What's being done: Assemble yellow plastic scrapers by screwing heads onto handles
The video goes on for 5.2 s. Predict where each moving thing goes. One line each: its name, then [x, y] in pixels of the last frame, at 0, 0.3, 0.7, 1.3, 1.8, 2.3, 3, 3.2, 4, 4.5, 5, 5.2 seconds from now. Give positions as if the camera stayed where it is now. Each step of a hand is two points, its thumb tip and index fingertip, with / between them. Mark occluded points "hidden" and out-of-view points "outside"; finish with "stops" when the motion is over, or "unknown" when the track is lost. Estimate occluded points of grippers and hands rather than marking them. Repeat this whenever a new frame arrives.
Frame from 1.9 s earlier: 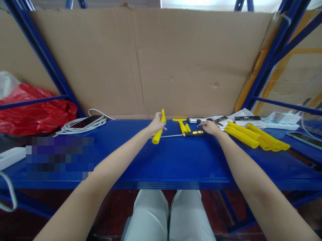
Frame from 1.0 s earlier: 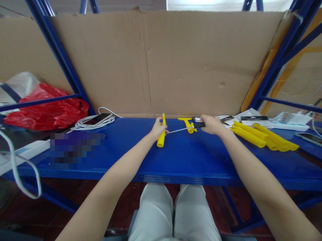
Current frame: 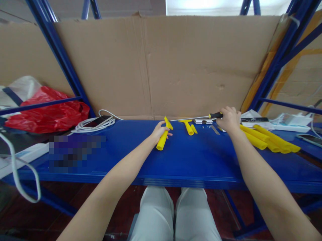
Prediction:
black and yellow screwdriver: [209, 116] [209, 117] [209, 117] [207, 117] [207, 120] [206, 121] [206, 122] [204, 122] stops
right hand: [217, 116]/[216, 114] [217, 116]/[216, 115] [218, 117]/[216, 114] [214, 118]/[212, 114] [213, 121]/[214, 117] [212, 122]/[213, 118] [210, 124]/[213, 120] [209, 125]/[210, 121] [211, 123]/[210, 120] [209, 125]/[209, 120] stops

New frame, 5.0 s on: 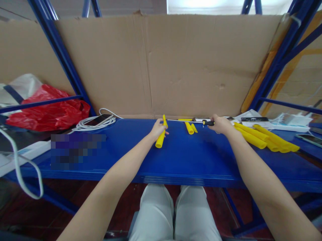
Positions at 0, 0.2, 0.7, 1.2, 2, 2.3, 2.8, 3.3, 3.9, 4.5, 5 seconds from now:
right hand: [209, 125]/[210, 120] [209, 125]/[208, 122] [210, 126]/[209, 122] [210, 125]/[210, 121] [209, 127]/[209, 124] [209, 126]/[211, 123] [208, 128]/[210, 125] stops

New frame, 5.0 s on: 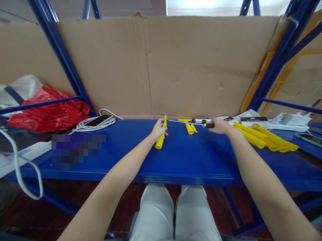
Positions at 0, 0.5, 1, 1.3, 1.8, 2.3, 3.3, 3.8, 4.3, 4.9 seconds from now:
yellow plastic scraper: [162, 135] [162, 134] [162, 134] [162, 134] [165, 134] [169, 134] [173, 136] [173, 136] [172, 135] [170, 135]
black and yellow screwdriver: [204, 125] [204, 125] [205, 125] [205, 128] [193, 137] [190, 137] stops
left hand: [166, 129]/[166, 120] [166, 129]/[166, 120] [166, 129]/[166, 120] [166, 129]/[166, 120] [169, 130]/[169, 119] [173, 132]/[177, 119] [177, 134]/[185, 123] [177, 135]/[185, 123] [177, 134]/[183, 121] [175, 133]/[179, 120]
right hand: [210, 129]/[209, 127] [210, 129]/[210, 125] [209, 128]/[209, 127] [211, 130]/[210, 128] [199, 140]/[196, 139] [184, 132]/[183, 128] [186, 126]/[185, 128] [186, 126]/[186, 128] [188, 126]/[187, 127] [212, 129]/[211, 130]

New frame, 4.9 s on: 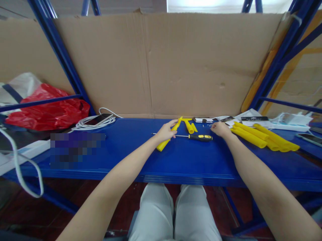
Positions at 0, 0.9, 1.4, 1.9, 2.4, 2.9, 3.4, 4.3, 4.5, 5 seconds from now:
yellow plastic scraper: [170, 134] [170, 134] [178, 132] [200, 127] [204, 126] [181, 122] [171, 119] [181, 125] stops
left hand: [176, 132]/[179, 119] [176, 132]/[179, 119] [184, 127]/[185, 116] [205, 123]/[205, 117] [208, 122]/[209, 122] [187, 118]/[187, 105] [167, 127]/[177, 118] [173, 131]/[184, 127] [172, 132]/[184, 127] [174, 132]/[186, 128]
right hand: [213, 128]/[211, 129] [211, 127]/[211, 128] [215, 121]/[214, 123] [218, 122]/[217, 123] [218, 121]/[217, 123] [206, 129]/[200, 128] [205, 128]/[197, 127] [205, 129]/[200, 126] [205, 127]/[200, 124] [188, 125]/[189, 128]

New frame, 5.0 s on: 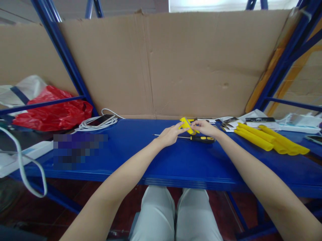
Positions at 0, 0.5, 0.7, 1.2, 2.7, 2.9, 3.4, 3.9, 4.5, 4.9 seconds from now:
yellow plastic scraper: [184, 125] [184, 125] [184, 126] [184, 126] [184, 125] [184, 125] [184, 126] [184, 126] [187, 127] [191, 129]
thin metal scraper blade: [189, 124] [209, 118] [219, 126] [220, 128] hidden hidden hidden hidden hidden hidden
left hand: [175, 133]/[188, 129] [175, 133]/[188, 129] [176, 133]/[188, 129] [175, 133]/[188, 129] [175, 133]/[187, 129] [175, 133]/[187, 129] [175, 133]/[187, 129] [176, 133]/[188, 129] [178, 134]/[191, 130] [180, 135]/[194, 130]
right hand: [190, 126]/[191, 129] [211, 119]/[212, 123] [220, 126]/[221, 128] [219, 129]/[221, 130] [215, 129]/[220, 128] [215, 129]/[220, 128] [215, 129]/[220, 128] [216, 129]/[220, 128] [193, 126]/[185, 119] [191, 126]/[184, 123]

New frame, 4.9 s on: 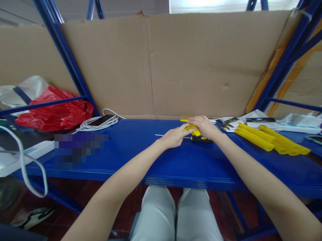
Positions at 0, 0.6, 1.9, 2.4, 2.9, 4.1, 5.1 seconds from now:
yellow plastic scraper: [191, 129] [192, 129] [187, 126] [188, 127] [188, 127] [191, 119] [196, 126]
left hand: [181, 135]/[195, 130] [181, 135]/[193, 129] [178, 133]/[189, 126] [178, 133]/[189, 127] [179, 133]/[189, 128] [178, 132]/[190, 123] [192, 143]/[199, 135]
right hand: [192, 126]/[185, 123] [195, 124]/[187, 123] [197, 131]/[201, 132] [196, 132]/[197, 130] [196, 132]/[196, 129] [193, 117]/[196, 120] [203, 112]/[202, 117]

